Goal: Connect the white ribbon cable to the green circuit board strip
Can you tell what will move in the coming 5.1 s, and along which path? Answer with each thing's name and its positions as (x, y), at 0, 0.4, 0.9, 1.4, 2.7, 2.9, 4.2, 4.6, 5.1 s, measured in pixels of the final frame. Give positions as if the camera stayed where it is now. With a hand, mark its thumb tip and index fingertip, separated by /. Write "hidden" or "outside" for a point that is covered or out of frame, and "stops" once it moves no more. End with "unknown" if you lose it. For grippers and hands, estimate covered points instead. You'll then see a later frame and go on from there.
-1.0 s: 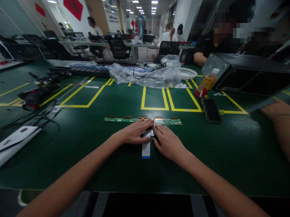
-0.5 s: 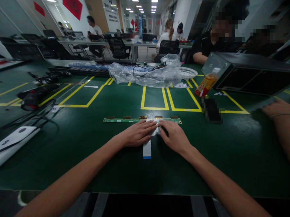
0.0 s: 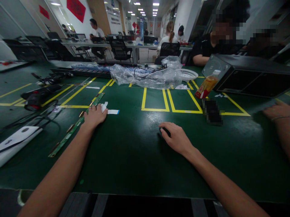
green circuit board strip: (83, 118) (83, 118) (83, 118) (88, 118) (144, 122) (144, 122) (78, 119) (78, 119) (85, 117)
white ribbon cable with blue end: (109, 111) (128, 118) (151, 142) (151, 141) (148, 145) (148, 145) (148, 142) stops
left hand: (107, 108)/(100, 105) (127, 116)/(124, 109) (121, 112)/(115, 106) (110, 109)/(102, 108) (153, 140)/(157, 126) (152, 138)/(157, 126) (150, 137)/(153, 123) (114, 110)/(109, 106) (110, 109)/(105, 108)
right hand: (162, 130)/(158, 128) (161, 132)/(157, 128) (158, 138)/(154, 127) (158, 139)/(155, 128) (155, 141)/(154, 129) (157, 137)/(154, 128) (157, 137)/(153, 127) (158, 138)/(155, 128) (158, 139)/(155, 128)

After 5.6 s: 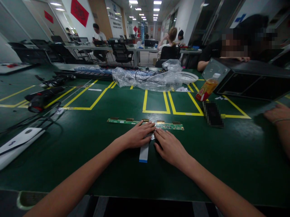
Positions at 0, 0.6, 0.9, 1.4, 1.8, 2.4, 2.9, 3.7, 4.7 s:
green circuit board strip: (145, 124) (146, 124) (145, 124) (83, 122) (83, 121) (83, 121) (91, 120) (143, 124) (140, 123)
white ribbon cable with blue end: (145, 148) (147, 147) (147, 147) (109, 113) (131, 123) (149, 143) (149, 143) (143, 149) (149, 145)
left hand: (151, 137)/(157, 128) (151, 139)/(157, 128) (152, 139)/(160, 130) (107, 110)/(102, 107) (131, 121)/(130, 113) (109, 110)/(101, 107) (115, 112)/(107, 108) (154, 141)/(157, 127) (151, 136)/(156, 127)
right hand: (156, 143)/(153, 132) (157, 142)/(154, 132) (161, 134)/(157, 130) (162, 134)/(159, 133) (161, 135)/(157, 131) (159, 141)/(155, 131) (159, 142)/(154, 130) (155, 145)/(152, 132) (162, 133)/(158, 130)

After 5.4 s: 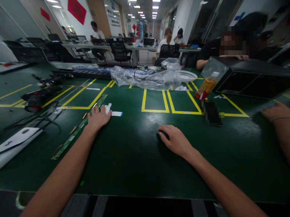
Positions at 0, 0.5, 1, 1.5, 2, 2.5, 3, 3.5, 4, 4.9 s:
green circuit board strip: (85, 121) (86, 121) (85, 121) (108, 116) (143, 122) (143, 122) (143, 123) (143, 123) (108, 119) (83, 122)
white ribbon cable with blue end: (112, 112) (149, 143) (148, 142) (148, 143) (145, 147) (146, 146) (144, 147) (146, 147) (131, 120) (133, 124)
left hand: (111, 110)/(102, 106) (150, 138)/(154, 124) (109, 109)/(98, 108) (127, 117)/(124, 111) (151, 138)/(155, 127) (152, 139)/(155, 126) (152, 139)/(155, 126) (151, 139)/(156, 126) (129, 118)/(130, 111) (132, 121)/(132, 113)
right hand: (160, 134)/(156, 130) (157, 138)/(153, 131) (157, 140)/(153, 130) (156, 141)/(152, 132) (153, 142)/(151, 131) (153, 142)/(152, 131) (154, 140)/(151, 130) (155, 139)/(152, 129) (162, 131)/(158, 130) (160, 133)/(156, 130)

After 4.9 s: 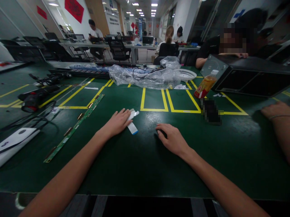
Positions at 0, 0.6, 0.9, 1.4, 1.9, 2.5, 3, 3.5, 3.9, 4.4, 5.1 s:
green circuit board strip: (80, 122) (80, 122) (82, 121) (112, 116) (140, 123) (140, 123) (141, 123) (93, 121) (80, 122) stops
white ribbon cable with blue end: (131, 123) (145, 140) (146, 140) (144, 144) (141, 148) (145, 146) (144, 147) (118, 115) (107, 112) (144, 143) (145, 142)
left hand: (131, 120)/(131, 112) (111, 110)/(101, 108) (107, 109)/(95, 107) (128, 117)/(128, 112) (149, 137)/(154, 126) (148, 139)/(154, 126) (148, 137)/(154, 126) (117, 112)/(114, 107) (105, 109)/(98, 106) (147, 135)/(150, 123) (106, 110)/(97, 110)
right hand: (159, 132)/(154, 129) (155, 138)/(151, 127) (156, 139)/(151, 128) (154, 141)/(150, 130) (153, 141)/(150, 130) (153, 139)/(151, 129) (156, 136)/(152, 129) (160, 130)/(156, 127) (160, 130)/(156, 127) (155, 137)/(151, 128) (155, 139)/(152, 128)

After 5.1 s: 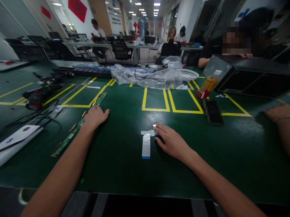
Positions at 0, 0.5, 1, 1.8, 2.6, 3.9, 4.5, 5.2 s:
green circuit board strip: (84, 119) (123, 115) (144, 122) (144, 121) (87, 119) (83, 119) (86, 117) (143, 121)
white ribbon cable with blue end: (146, 142) (146, 143) (142, 146) (146, 145) (111, 112) (148, 140) (148, 140) (146, 145)
left hand: (108, 109)/(99, 109) (137, 121)/(137, 114) (150, 135)/(155, 126) (150, 137)/(156, 125) (110, 109)/(105, 105) (113, 109)/(105, 106) (111, 108)/(104, 106) (151, 135)/(156, 125)
right hand: (157, 139)/(153, 128) (156, 140)/(152, 129) (153, 140)/(153, 129) (154, 140)/(154, 128) (160, 133)/(157, 127) (157, 139)/(154, 127) (157, 138)/(153, 128) (154, 140)/(153, 128)

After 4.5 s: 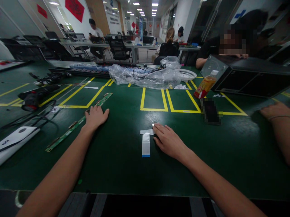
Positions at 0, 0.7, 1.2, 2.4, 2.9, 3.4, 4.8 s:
green circuit board strip: (84, 118) (141, 121) (142, 122) (79, 121) (79, 121) (82, 120) (142, 120)
white ribbon cable with blue end: (146, 140) (144, 145) (145, 145) (120, 116) (147, 142) (147, 142) (144, 146)
left hand: (109, 109)/(102, 107) (149, 135)/(154, 125) (150, 138)/(154, 125) (120, 113)/(113, 108) (134, 119)/(131, 111) (106, 108)/(95, 106) (151, 139)/(155, 125)

